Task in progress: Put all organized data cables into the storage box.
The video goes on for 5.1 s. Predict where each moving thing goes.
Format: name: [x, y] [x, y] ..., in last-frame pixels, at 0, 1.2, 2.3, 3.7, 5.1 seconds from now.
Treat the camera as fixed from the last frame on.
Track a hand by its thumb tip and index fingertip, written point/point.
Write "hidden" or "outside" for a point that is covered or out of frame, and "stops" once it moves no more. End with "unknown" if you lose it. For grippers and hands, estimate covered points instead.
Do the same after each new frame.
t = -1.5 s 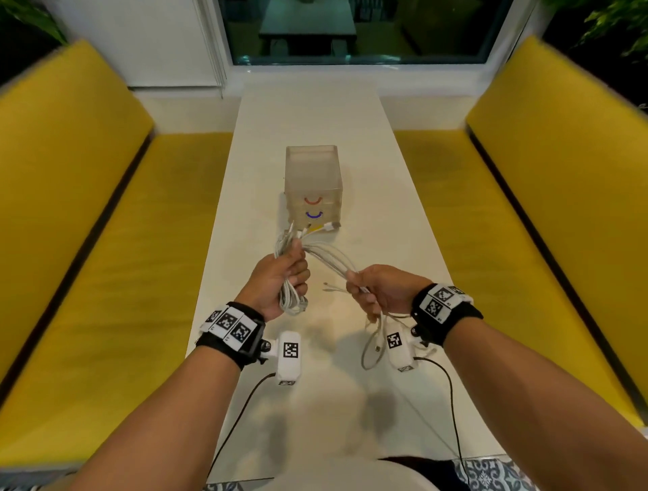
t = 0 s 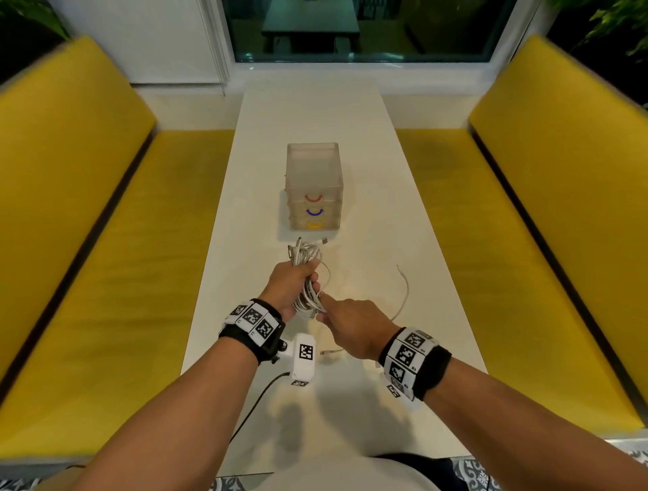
bundle of white data cables: [307, 277] [280, 270] [304, 276] [307, 263] [324, 271]
left hand: [317, 262]/[314, 270] [297, 244]/[284, 258] [315, 263]/[318, 267] [314, 241]/[313, 256] [337, 258]/[339, 271]
right hand: [323, 315]/[322, 302] [355, 324]/[377, 326] [345, 238]/[355, 246] [343, 300]/[341, 338] [320, 253]/[329, 213]

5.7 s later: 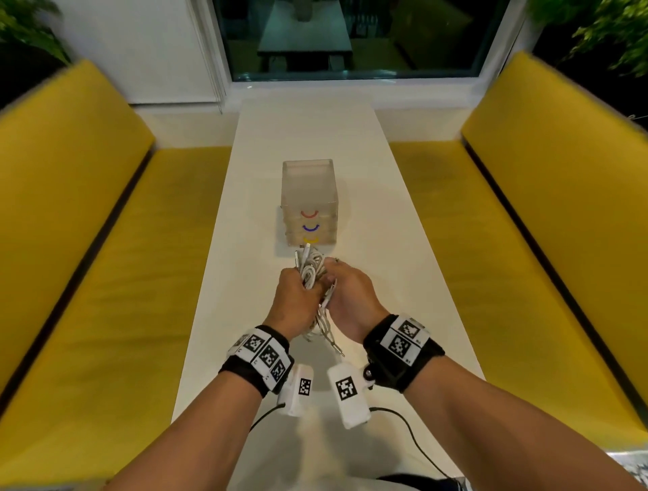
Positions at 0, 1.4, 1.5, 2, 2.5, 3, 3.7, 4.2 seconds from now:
bundle of white data cables: [315, 288] [302, 294] [301, 293] [295, 283] [281, 236] [277, 233] [297, 222] [318, 225]
clear plastic drawer with red handle: [309, 193] [309, 193] [309, 193] [309, 193] [309, 193] [309, 192] [313, 216] [316, 219]
left hand: [328, 272]/[322, 281] [312, 267]/[314, 287] [311, 258]/[308, 287] [304, 265]/[306, 278] [295, 216]/[292, 234] [290, 213]/[279, 219] [312, 204]/[290, 211] [320, 222]/[312, 228]
right hand: [324, 266]/[310, 269] [314, 297]/[312, 301] [313, 294]/[311, 300] [333, 278]/[323, 282] [316, 229]/[313, 222] [313, 217]/[310, 218] [316, 245]/[311, 251] [319, 254]/[314, 256]

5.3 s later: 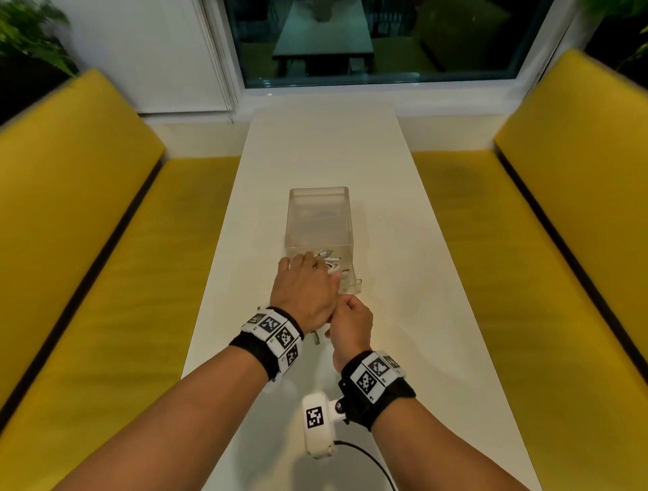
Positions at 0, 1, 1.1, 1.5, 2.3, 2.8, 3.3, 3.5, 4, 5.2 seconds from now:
left hand: [336, 272]/[321, 269] [332, 263]/[334, 265] [325, 266]/[328, 260] [333, 289]/[334, 264] [320, 293]/[333, 266] [316, 284]/[329, 254] [325, 270]/[324, 261] [325, 268]/[322, 270] [313, 275]/[319, 262] [311, 274]/[314, 264]
right hand: [335, 309]/[328, 309] [327, 302]/[324, 309] [327, 303]/[325, 309] [333, 301]/[330, 308] [329, 301]/[329, 306] [329, 302]/[329, 308] [328, 302]/[325, 310] stops

